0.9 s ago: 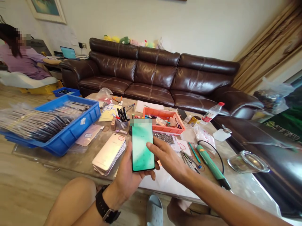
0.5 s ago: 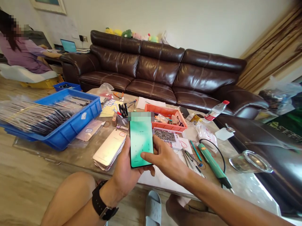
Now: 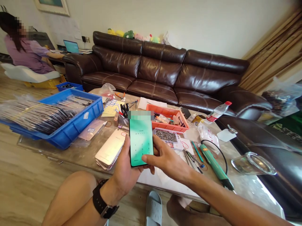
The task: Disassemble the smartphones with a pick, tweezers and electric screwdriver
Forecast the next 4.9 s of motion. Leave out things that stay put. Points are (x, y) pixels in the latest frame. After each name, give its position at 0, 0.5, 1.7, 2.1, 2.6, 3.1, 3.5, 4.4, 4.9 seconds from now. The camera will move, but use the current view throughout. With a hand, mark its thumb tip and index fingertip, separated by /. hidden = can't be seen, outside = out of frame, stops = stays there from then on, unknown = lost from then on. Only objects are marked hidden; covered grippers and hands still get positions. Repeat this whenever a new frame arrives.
left hand: (129, 135)/(150, 137) (129, 136)/(148, 136) (130, 136)/(152, 137) (130, 137)/(151, 137) (132, 137)/(151, 136) (131, 137)/(154, 138) stops
right hand: (141, 157)/(142, 144) (139, 162)/(141, 143) (148, 155)/(146, 150) (151, 160)/(149, 151) (145, 150)/(145, 148) (151, 146)/(151, 152) (151, 148)/(151, 151) (153, 143)/(155, 152) (151, 144)/(153, 151)

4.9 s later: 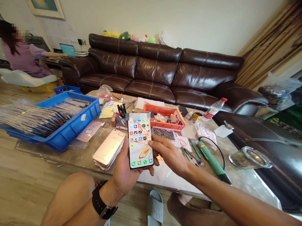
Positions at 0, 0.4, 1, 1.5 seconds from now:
black smartphone with lit screen: (141, 143) (144, 145) (147, 146) (144, 144)
left hand: (128, 137)/(150, 136) (132, 138)/(151, 139) (137, 140)/(150, 140) (133, 138)/(155, 142)
right hand: (146, 142)/(148, 149) (143, 142)/(144, 144) (143, 143)/(145, 143) (148, 142)/(150, 146)

